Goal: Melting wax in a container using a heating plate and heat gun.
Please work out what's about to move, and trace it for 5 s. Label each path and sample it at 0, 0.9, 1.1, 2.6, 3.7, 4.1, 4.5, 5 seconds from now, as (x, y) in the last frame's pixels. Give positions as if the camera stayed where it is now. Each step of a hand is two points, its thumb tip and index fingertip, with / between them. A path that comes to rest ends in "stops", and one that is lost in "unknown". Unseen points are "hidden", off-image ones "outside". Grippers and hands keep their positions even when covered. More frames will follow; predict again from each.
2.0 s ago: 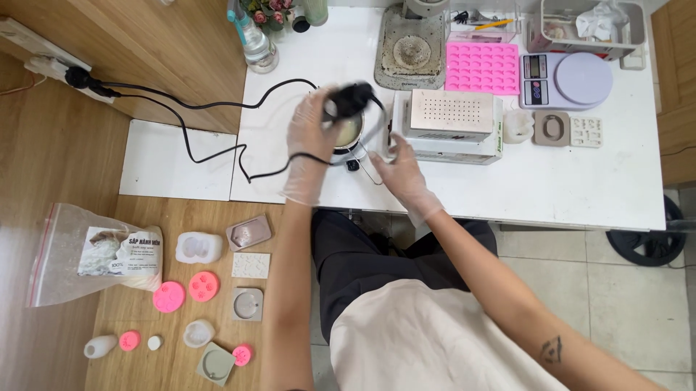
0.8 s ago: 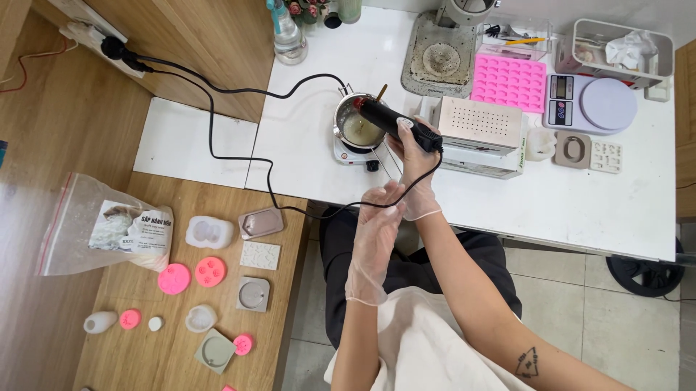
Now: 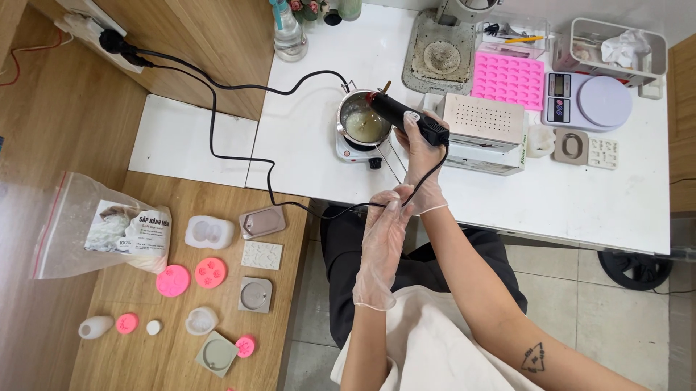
black heat gun with red nozzle: (407, 118) (396, 115) (394, 113) (397, 109) (389, 112) stops
right hand: (407, 115)/(427, 112) (393, 113)/(413, 105) (391, 111)/(410, 103) (390, 105)/(409, 94) (383, 108)/(400, 97) stops

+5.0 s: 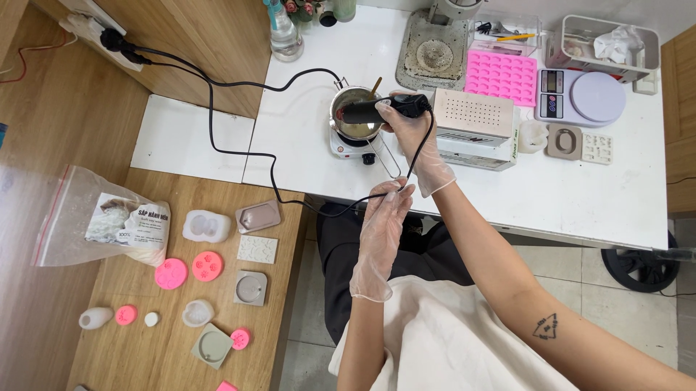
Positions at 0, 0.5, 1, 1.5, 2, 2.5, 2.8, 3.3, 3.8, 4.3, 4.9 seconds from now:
black heat gun with red nozzle: (381, 110) (386, 108) (384, 98) (385, 101) (385, 101) (388, 103) (387, 104) (399, 93) (407, 79) (411, 64) (440, 60)
left hand: (392, 191)/(396, 188) (391, 186)/(396, 177) (400, 192)/(400, 182) (399, 193)/(400, 180) (400, 193)/(401, 181) (399, 193)/(401, 181) (400, 194)/(400, 182) (398, 195)/(399, 183) (385, 188)/(382, 155) (386, 100)/(370, 89) (358, 91)/(355, 95)
right hand: (376, 105)/(389, 96) (387, 96)/(396, 93) (394, 80)/(395, 88) (396, 81)/(398, 91) (396, 82)/(398, 91) (395, 85)/(400, 91) (394, 84)/(400, 93) (405, 81)/(407, 85) (417, 68)/(419, 68) (434, 47)/(433, 61) (461, 47)/(468, 61)

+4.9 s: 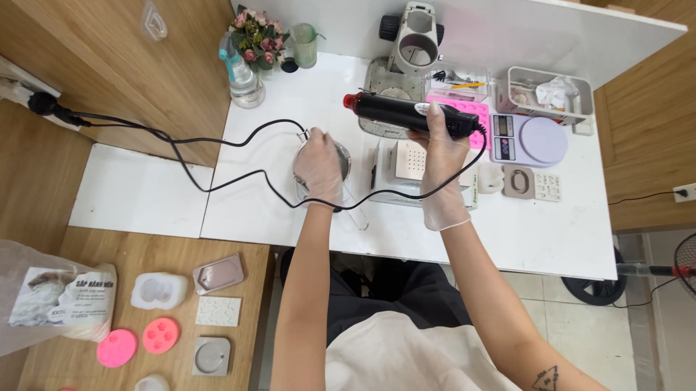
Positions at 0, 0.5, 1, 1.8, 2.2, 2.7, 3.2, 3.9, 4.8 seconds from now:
black heat gun with red nozzle: (411, 114) (408, 136) (410, 136) (418, 179) (410, 199) (406, 201) stops
steel melting pot with wire handle: (331, 163) (331, 163) (331, 163) (320, 173) (325, 185) stops
left hand: (327, 137)/(323, 141) (289, 171)/(287, 179) (336, 204)/(326, 215) (309, 215)/(296, 194) (305, 220)/(282, 192) (313, 262)/(305, 233) (320, 268)/(308, 246) (322, 272)/(309, 250) (323, 273)/(309, 252)
right hand: (432, 104)/(439, 115) (420, 116)/(430, 125) (425, 112)/(435, 123) (444, 168)/(450, 178) (438, 190)/(439, 203) (437, 198)/(434, 210) (436, 202)/(428, 213) stops

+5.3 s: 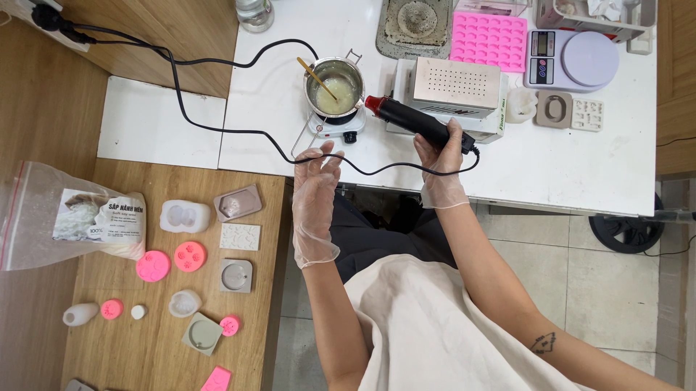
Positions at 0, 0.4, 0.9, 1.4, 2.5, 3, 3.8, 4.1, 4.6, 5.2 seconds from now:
black heat gun with red nozzle: (418, 123) (418, 120) (417, 124) (416, 127) (418, 124) (417, 123) (426, 105) (386, 22) (362, 31) (355, 35)
left hand: (331, 179)/(318, 157) (331, 179)/(316, 158) (332, 179)/(318, 157) (332, 179)/(318, 157) (331, 180)/(317, 158) (331, 179)/(317, 157) (326, 177)/(313, 158) (317, 177)/(306, 154) (346, 195)/(342, 172) (340, 196)/(333, 172)
right hand: (452, 117)/(442, 133) (452, 117)/(442, 132) (451, 119)/(443, 134) (449, 121)/(442, 135) (451, 118)/(443, 132) (448, 119)/(442, 131) (444, 85)/(451, 98) outside (347, 13)/(363, 3) (338, 19)/(356, 10)

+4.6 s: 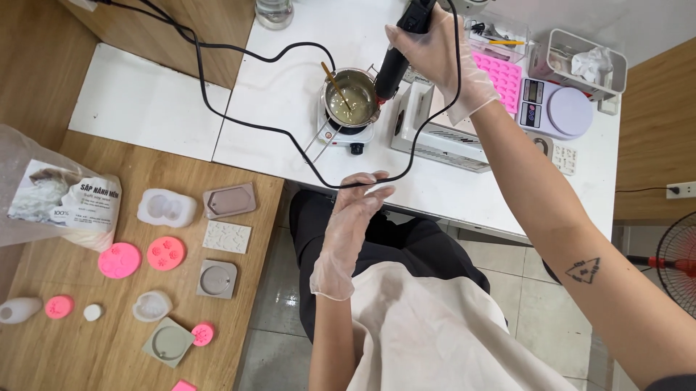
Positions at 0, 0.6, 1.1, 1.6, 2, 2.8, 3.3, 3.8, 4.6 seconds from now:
black heat gun with red nozzle: (400, 49) (393, 51) (393, 50) (394, 49) (395, 49) (397, 54) (394, 61) (395, 65) (424, 122)
left hand: (373, 204)/(373, 180) (368, 204)/(365, 180) (365, 204)/(363, 179) (362, 201)/(360, 185) (366, 203)/(363, 190) (369, 203)/(366, 183) (369, 203)/(366, 174) (372, 200)/(370, 174) (358, 199)/(355, 184)
right hand: (390, 29)/(407, 23) (380, 33)/(398, 28) (379, 34)/(398, 27) (382, 31)/(401, 27) (381, 32)/(400, 25) (384, 35)/(401, 28) (388, 30)/(404, 34) (391, 33)/(405, 38) (433, 109)/(438, 108)

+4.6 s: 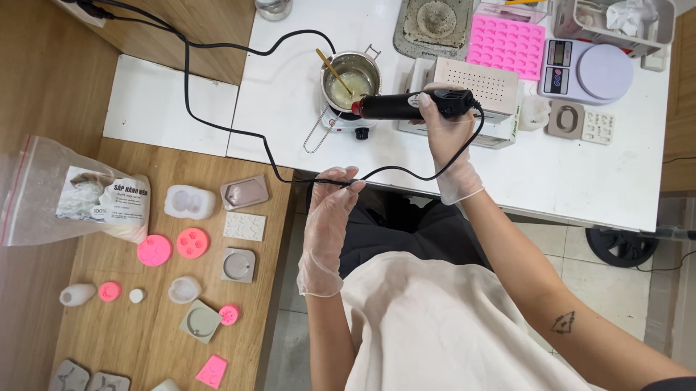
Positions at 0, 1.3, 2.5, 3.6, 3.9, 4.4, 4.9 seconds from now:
black heat gun with red nozzle: (412, 105) (386, 103) (386, 52) (358, 29) (351, 34) (336, 29) (334, 28)
left hand: (345, 190)/(342, 174) (333, 194)/(329, 178) (340, 195)/(339, 173) (403, 156)/(401, 129) (404, 146)/(402, 120) (413, 150)/(408, 119) (410, 153)/(406, 123)
right hand: (421, 91)/(427, 90) (387, 90)/(400, 83) (392, 31)/(399, 39) outside/(360, 10) outside/(352, 11) (314, 7)/outside (310, 15)/outside

